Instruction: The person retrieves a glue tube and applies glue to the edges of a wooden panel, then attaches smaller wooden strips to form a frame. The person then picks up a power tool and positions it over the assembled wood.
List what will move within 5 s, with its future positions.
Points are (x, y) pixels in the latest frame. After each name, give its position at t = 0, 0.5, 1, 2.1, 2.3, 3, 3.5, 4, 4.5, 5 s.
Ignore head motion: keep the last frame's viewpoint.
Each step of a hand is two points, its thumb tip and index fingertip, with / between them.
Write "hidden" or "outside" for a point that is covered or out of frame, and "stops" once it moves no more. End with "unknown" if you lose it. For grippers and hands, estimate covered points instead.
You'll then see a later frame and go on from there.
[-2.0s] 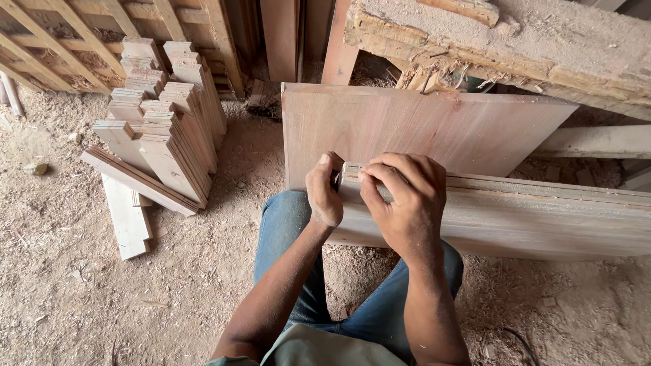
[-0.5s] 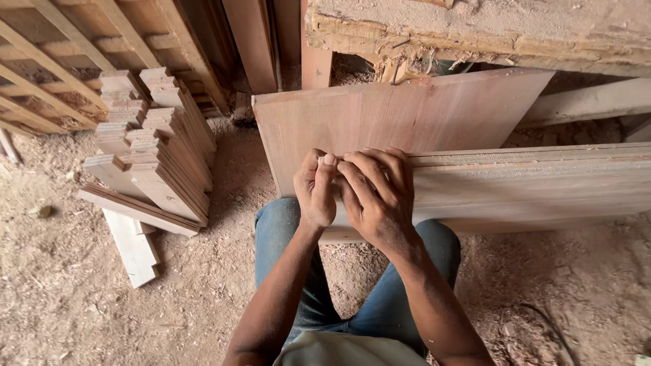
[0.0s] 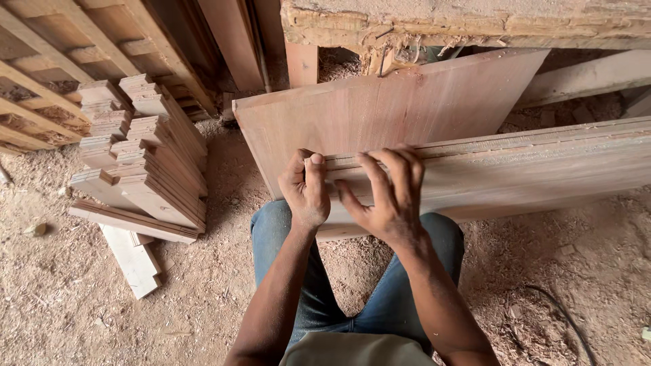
stack of long wooden panels: (483, 175) (485, 162) (529, 154) (496, 163) (482, 165) (449, 181) (454, 192) (444, 187) (414, 170) (389, 166)
left hand: (314, 154)/(320, 171) (311, 156)/(319, 170) (309, 157)/(319, 172) (315, 172)/(322, 184) (320, 180)/(327, 192) (332, 225)/(335, 219) (338, 255)/(340, 242) (334, 244)/(336, 232) (325, 192)/(324, 193) (317, 168)/(292, 169)
right hand: (339, 182)/(363, 153) (344, 175)/(360, 152) (355, 170)/(361, 153) (357, 188)/(365, 173) (357, 193)/(368, 182) (348, 256)/(376, 232) (356, 293)/(380, 265) (353, 276)/(376, 249) (356, 206)/(366, 196) (332, 176)/(353, 166)

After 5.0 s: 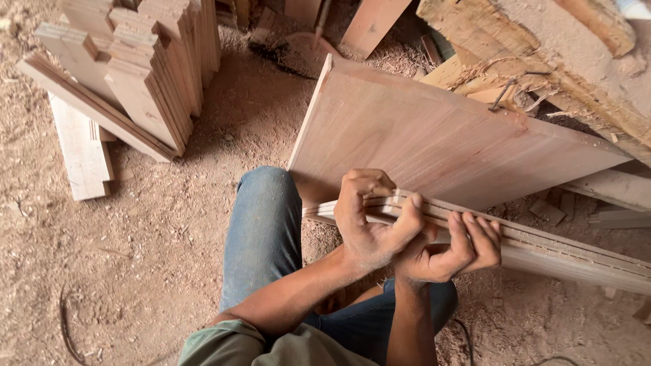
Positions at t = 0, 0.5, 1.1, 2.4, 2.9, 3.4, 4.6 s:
stack of long wooden panels: (514, 249) (540, 277) (543, 279) (546, 303) (550, 308) (554, 300) (551, 278)
left hand: (414, 200)/(384, 187) (416, 199)/(385, 207) (413, 195)/(384, 198) (414, 211)/(389, 192) (411, 221)/(394, 197) (410, 219)/(392, 197) (459, 163)/(406, 151)
right hand: (422, 214)/(451, 215) (424, 218)/(451, 214) (426, 220)/(455, 213) (430, 222)/(456, 213) (433, 224)/(460, 216) (434, 222)/(452, 208) (451, 201)/(506, 164)

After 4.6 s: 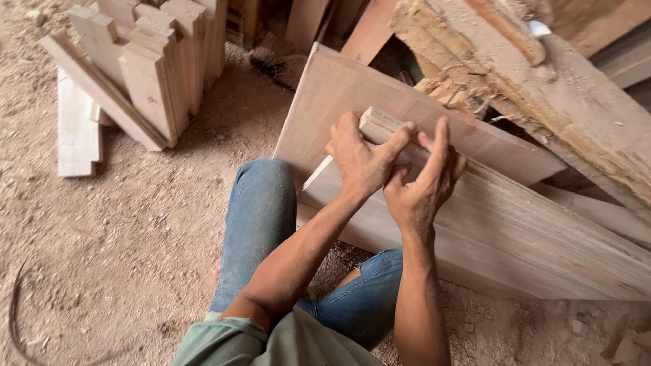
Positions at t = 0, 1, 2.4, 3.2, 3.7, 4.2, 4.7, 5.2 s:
stack of long wooden panels: (483, 224) (461, 221) (488, 224) (453, 196) (445, 186) (446, 186) (448, 191) (458, 199)
small white glue bottle: (539, 28) (574, 47) (450, 114) (371, 121) (362, 114) (359, 111) (370, 114) (526, 92)
small white bottle cap: hidden (637, 24) (550, 70) stops
left hand: (411, 128)/(371, 124) (412, 124)/(372, 124) (412, 112)/(372, 114) (375, 116)/(368, 103) (378, 114)/(369, 106) (378, 116)/(369, 105) (383, 116)/(368, 105) (408, 123)/(368, 120)
right hand: (405, 162)/(442, 117) (630, 19)/(609, 16) (442, 116)/(445, 100) (364, 118)/(376, 107) (357, 111)/(367, 99) (353, 108)/(364, 97) (364, 113)/(372, 102) (514, 102)/(539, 82)

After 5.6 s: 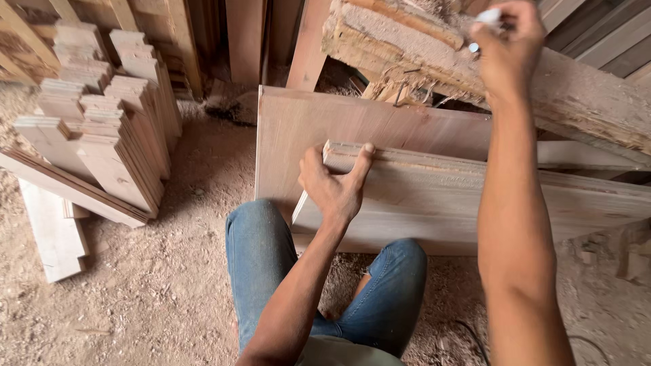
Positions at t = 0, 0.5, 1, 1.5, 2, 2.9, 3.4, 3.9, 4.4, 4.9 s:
stack of long wooden panels: (463, 206) (484, 218) (495, 220) (488, 216) (487, 215) (485, 204) (487, 201) (476, 199) (438, 207) (432, 210)
small white glue bottle: (488, 18) (451, 18) (451, 19) (451, 19) (451, 19) hidden hidden hidden (450, 22) (450, 22)
small white bottle cap: (474, 48) (474, 48) (474, 47) (506, 29) (472, 11) hidden hidden hidden hidden hidden
left hand: (373, 149)/(336, 153) (375, 162)/(342, 162) (376, 164)/(345, 163) (375, 163)/(343, 166) (375, 164)/(342, 166) (377, 161)/(341, 164) (375, 159)/(342, 163) (376, 160)/(339, 161) (368, 165)/(337, 163) (368, 172)/(337, 170)
right hand: (475, 28)/(491, 13) (463, 26)/(454, 15) (485, 46)/(482, 34) (496, 31)/(496, 23) (481, 10)/(475, 11) unknown

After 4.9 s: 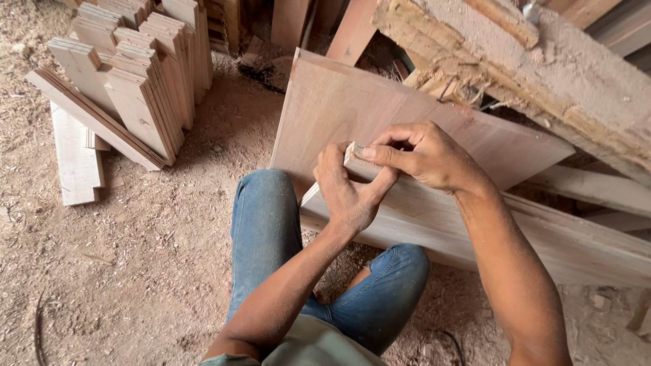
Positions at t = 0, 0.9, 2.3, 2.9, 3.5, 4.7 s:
stack of long wooden panels: (453, 224) (455, 232) (444, 237) (438, 225) (505, 205) (509, 211)
left hand: (392, 167)/(358, 158) (355, 149)/(360, 160) (373, 145)/(356, 167) (373, 138)/(357, 158) (375, 100)/(370, 115) (375, 97)/(374, 105)
right hand: (371, 157)/(367, 157) (372, 162)/(370, 160) (382, 156)/(380, 153) (456, 160)/(449, 147) (400, 273)/(402, 269) (437, 147)/(465, 133)

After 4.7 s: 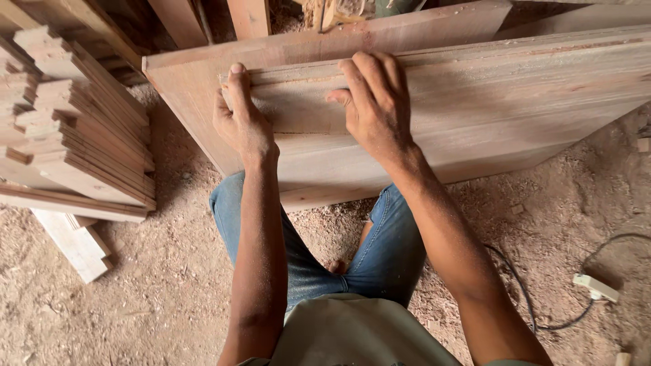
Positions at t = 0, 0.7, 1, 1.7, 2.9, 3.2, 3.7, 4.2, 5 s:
stack of long wooden panels: (432, 120) (455, 123) (440, 119) (451, 116) (409, 187) (401, 189) (377, 180) (339, 171) (310, 213)
left hand: (233, 71)/(246, 78) (227, 71)/(245, 72) (225, 74)/(235, 67) (232, 78)/(240, 76) (265, 214)/(270, 208) (266, 226)/(270, 215) (265, 198)/(264, 200) (256, 161)/(248, 180) (257, 139)/(249, 151)
right hand: (328, 90)/(342, 62) (353, 150)/(352, 125) (400, 214)/(402, 204) (392, 211)/(394, 201) (381, 230)/(392, 216) (373, 227)/(392, 207) (366, 221)/(374, 207) (343, 217)/(346, 211) (199, 169)/(199, 154)

